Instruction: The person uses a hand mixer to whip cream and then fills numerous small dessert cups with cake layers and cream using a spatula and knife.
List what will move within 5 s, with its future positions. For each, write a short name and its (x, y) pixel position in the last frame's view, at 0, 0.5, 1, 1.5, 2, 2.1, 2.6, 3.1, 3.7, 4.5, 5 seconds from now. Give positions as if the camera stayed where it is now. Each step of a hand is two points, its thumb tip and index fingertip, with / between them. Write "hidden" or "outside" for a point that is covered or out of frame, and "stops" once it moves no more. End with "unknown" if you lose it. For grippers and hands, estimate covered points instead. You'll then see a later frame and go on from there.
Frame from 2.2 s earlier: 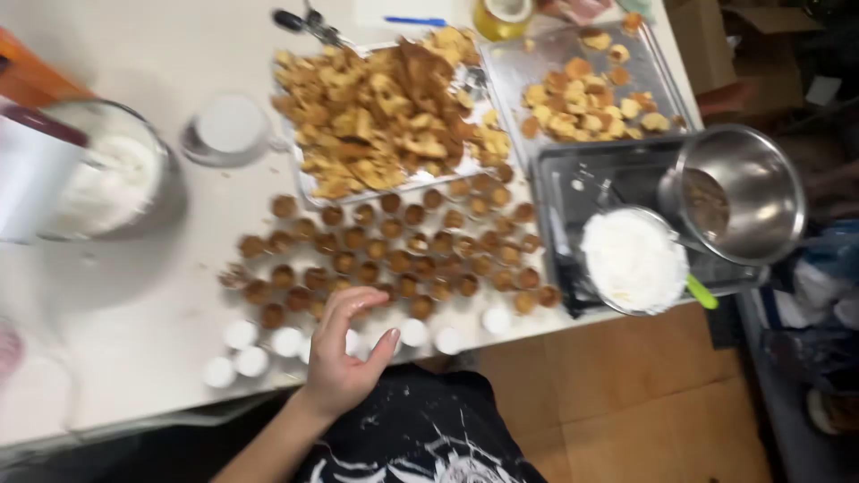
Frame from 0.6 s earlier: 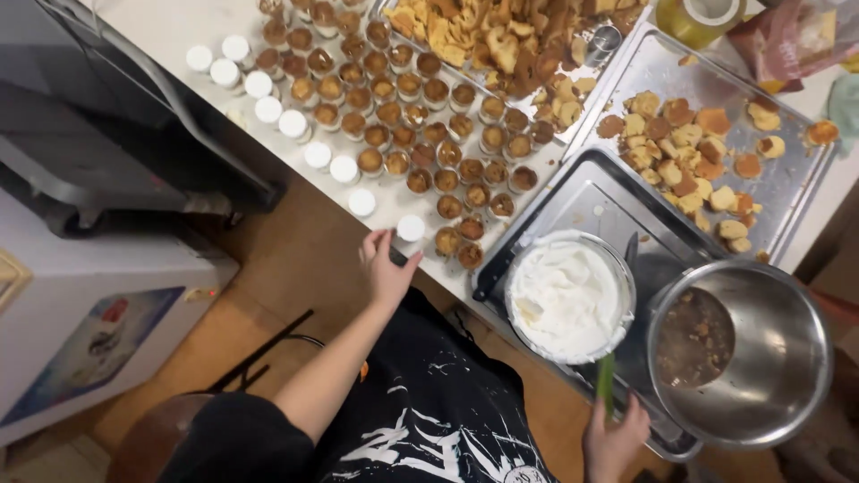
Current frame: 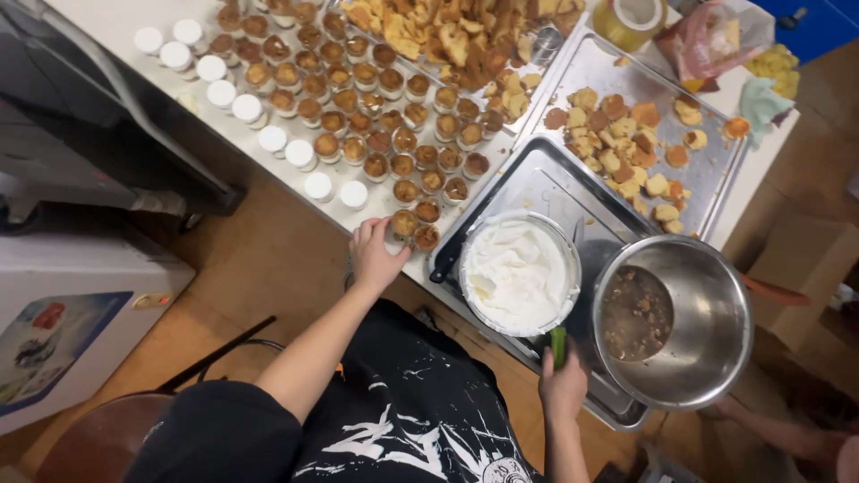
small clear dessert cup with cake layers: (401, 227) (392, 229) (366, 225) (372, 203) (448, 243) (463, 257) (467, 243) (465, 232) (481, 231) (482, 227) (554, 259)
kitchen knife with black handle: (459, 239) (459, 239) (475, 235) (440, 262) (537, 323) (546, 325) (519, 327) (542, 329) (533, 308) (549, 320) (597, 319)
left hand: (407, 248)/(391, 218) (403, 239)/(385, 215) (387, 255)/(379, 225) (389, 249)/(391, 213) (457, 275)/(435, 243) (466, 283)/(447, 250) (465, 277)/(449, 245) (464, 267)/(454, 228) (470, 269)/(458, 224) (470, 261)/(459, 223) (538, 300)/(539, 254)
right hand: (550, 349)/(571, 337) (437, 328)/(458, 297) (454, 269)/(464, 266) (435, 329)/(435, 339) (541, 378)/(547, 361) (545, 372)/(551, 343) (520, 372)/(516, 346) (538, 370)/(547, 348) (537, 350)/(536, 325) (555, 370)/(546, 340) (581, 392)/(592, 366)

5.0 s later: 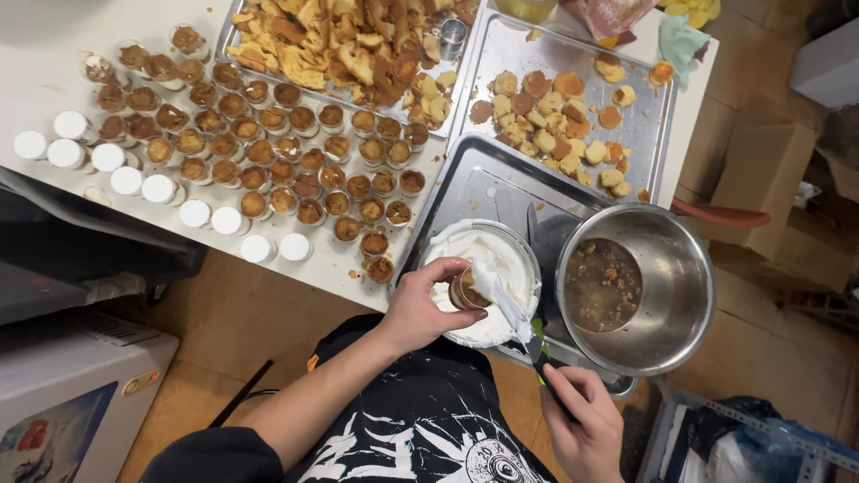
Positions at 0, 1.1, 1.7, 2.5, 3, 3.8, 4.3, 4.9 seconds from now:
small clear dessert cup with cake layers: (467, 290) (469, 304) (471, 302) (459, 294) (397, 261) (426, 270) (480, 291) (473, 283)
kitchen knife with black handle: (526, 337) (546, 366) (547, 372) (540, 365) (502, 323) (529, 324) (529, 321) (547, 334)
left hand: (479, 316)/(470, 267) (471, 328)/(477, 278) (474, 327)/(473, 280) (465, 320)/(461, 273) (412, 281)/(390, 245) (437, 289)/(423, 250) (489, 316)/(485, 269) (476, 305)/(466, 263)
right hand: (544, 392)/(547, 366) (602, 448)/(577, 413) (610, 446)/(583, 410) (589, 427)/(574, 396) (524, 359)/(524, 330) (549, 370)/(545, 336) (541, 378)/(551, 354) (563, 401)/(575, 375)

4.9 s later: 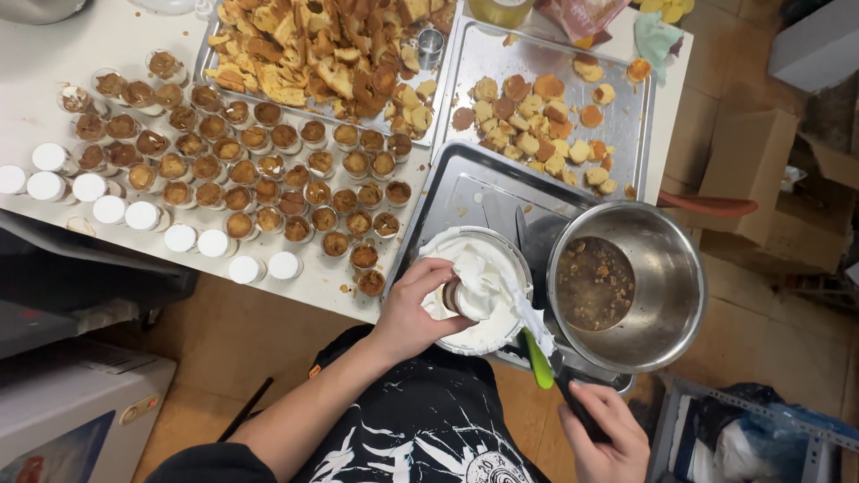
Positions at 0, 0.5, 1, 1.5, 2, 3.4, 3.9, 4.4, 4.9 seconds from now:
small clear dessert cup with cake layers: (466, 298) (485, 325) (482, 318) (484, 318) (488, 327) (478, 307) (475, 289) (462, 279) (456, 295)
kitchen knife with black handle: (544, 343) (547, 348) (542, 345) (539, 344) (536, 343) (530, 336) (534, 322) (519, 334) (542, 410)
left hand: (470, 320)/(458, 278) (473, 348)/(489, 300) (474, 343)/(475, 304) (476, 345)/(479, 299) (471, 350)/(474, 305) (458, 326)/(483, 284) (455, 307)/(473, 269) (450, 306)/(457, 262) (444, 320)/(451, 278)
right hand: (563, 410)/(574, 383) (583, 404)/(575, 370) (572, 396)/(565, 364) (569, 395)/(562, 364) (561, 393)/(556, 363) (568, 393)/(557, 358) (571, 386)/(562, 350) (535, 382)/(535, 363) (558, 419)/(559, 398)

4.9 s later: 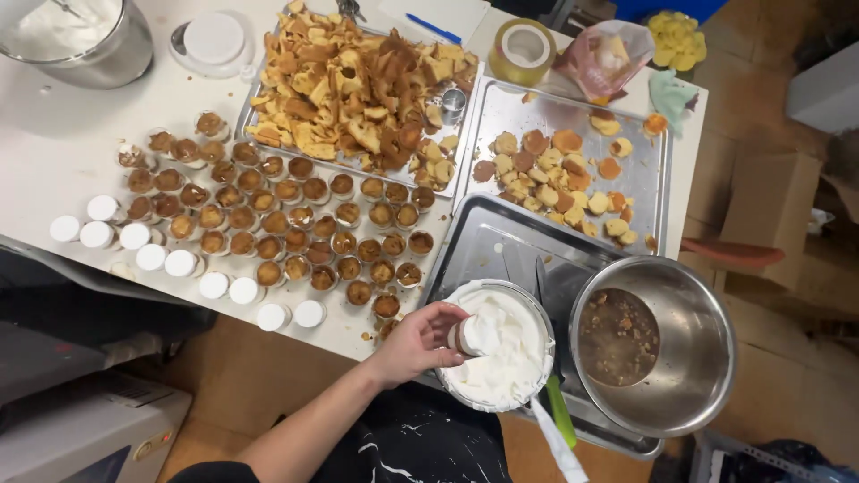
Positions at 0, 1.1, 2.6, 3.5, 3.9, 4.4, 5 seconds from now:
kitchen knife with black handle: (562, 452) (514, 355) (513, 355) (529, 362) (526, 362) (497, 376) (563, 367)
left hand: (460, 360)/(467, 318) (443, 317)/(462, 300) (449, 302)/(478, 302) (463, 300)/(478, 336) (472, 308)/(481, 342) (478, 311)/(478, 347) (442, 304)/(463, 315)
right hand: (580, 464)/(580, 440) (544, 427)/(544, 389) (529, 418)/(539, 395) (559, 425)/(564, 395) (545, 416)/(549, 383) (528, 434)/(528, 403) (573, 413)/(580, 387)

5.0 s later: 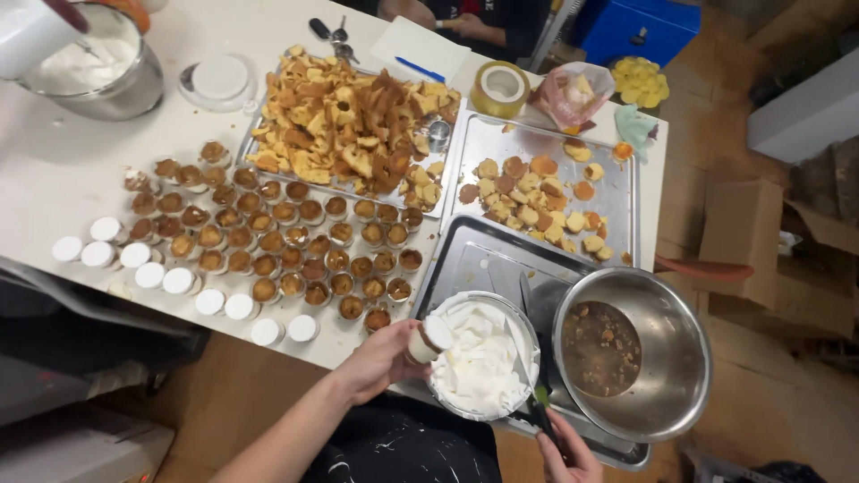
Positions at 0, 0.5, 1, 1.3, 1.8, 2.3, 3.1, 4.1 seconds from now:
small clear dessert cup with cake layers: (431, 339) (423, 343) (437, 360) (465, 381) (476, 387) (478, 375) (481, 370) (439, 359)
kitchen knife with black handle: (532, 389) (508, 389) (537, 448) (550, 394) (517, 379) (526, 389) (507, 433) (563, 436)
left hand: (410, 318)/(432, 330) (404, 349)/(421, 330) (417, 357)/(434, 343) (442, 351)/(471, 372) (469, 343)/(485, 385) (473, 344)/(486, 375) (470, 345)/(479, 379) (440, 372)/(434, 341)
right hand: (541, 436)/(548, 409) (519, 433)/(519, 412) outside/(557, 479) (579, 466)/(577, 426) (566, 441)/(553, 402) (574, 454)/(566, 415) (553, 482)/(547, 450) outside/(585, 465)

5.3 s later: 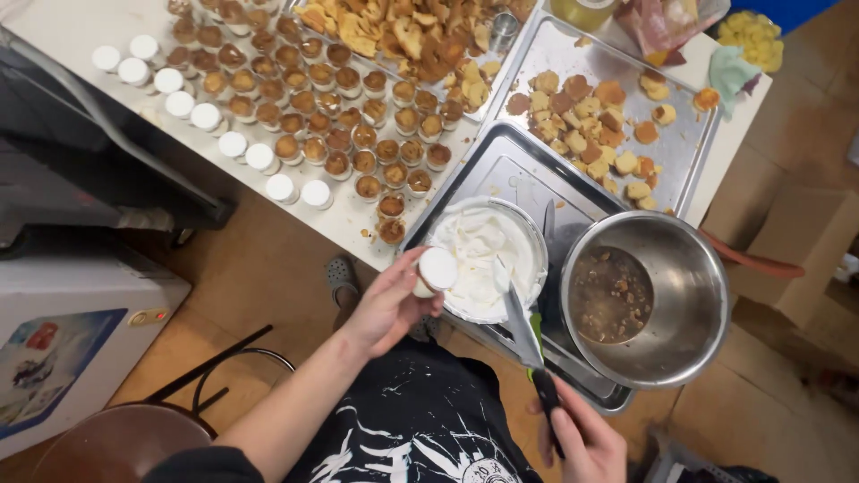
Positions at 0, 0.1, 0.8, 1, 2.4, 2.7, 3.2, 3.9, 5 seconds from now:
small clear dessert cup with cake layers: (434, 271) (451, 282) (462, 300) (471, 314) (483, 304) (498, 313) (495, 305) (444, 292) (461, 294)
kitchen knife with black handle: (528, 346) (532, 363) (559, 378) (542, 362) (548, 361) (536, 357) (508, 354) (516, 335) (505, 323)
left hand: (413, 268)/(437, 255) (426, 273)/(455, 264) (437, 267)/(479, 296) (457, 271)/(490, 311) (468, 306)/(488, 279) (487, 324)/(503, 285) (490, 324)/(495, 282) (452, 319)/(451, 271) (485, 305)/(465, 274)
right hand: (555, 413)/(550, 379) (559, 422)/(562, 389) (590, 442)/(592, 423) (574, 429)/(578, 404) (570, 437)/(579, 408) (555, 418)/(559, 385) (544, 427)/(541, 392) (523, 387)/(527, 365) (529, 382)/(518, 357)

